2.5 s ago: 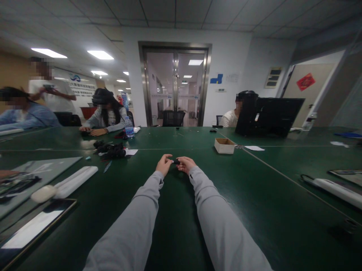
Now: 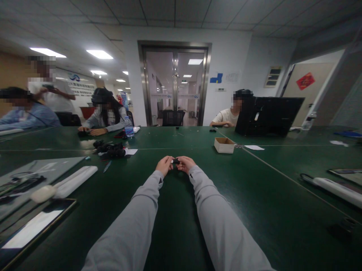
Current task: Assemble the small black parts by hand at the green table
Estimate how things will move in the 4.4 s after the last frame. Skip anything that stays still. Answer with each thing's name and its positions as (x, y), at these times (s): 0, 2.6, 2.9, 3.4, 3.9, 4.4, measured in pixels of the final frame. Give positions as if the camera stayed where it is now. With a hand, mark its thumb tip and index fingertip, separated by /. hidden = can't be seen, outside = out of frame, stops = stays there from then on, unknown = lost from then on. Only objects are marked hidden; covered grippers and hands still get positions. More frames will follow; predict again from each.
small black USB stick body: (176, 162) (185, 162) (181, 163) stops
left hand: (173, 157)/(174, 159) (118, 184)/(122, 167) (176, 164)/(175, 157) (180, 160)/(181, 159) (175, 161)/(175, 160) (176, 163)/(175, 160)
right hand: (178, 159)/(177, 158) (182, 165)/(182, 164) (176, 164)/(177, 164) (179, 164)/(179, 164) (177, 164)/(177, 160) (180, 159)/(180, 158)

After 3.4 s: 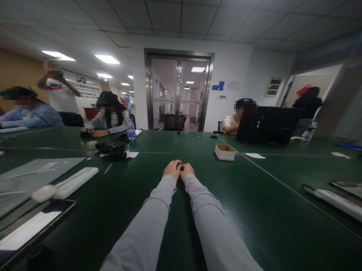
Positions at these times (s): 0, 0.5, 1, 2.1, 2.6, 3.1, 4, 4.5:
left hand: (181, 166)/(182, 164) (176, 166)/(176, 165) stops

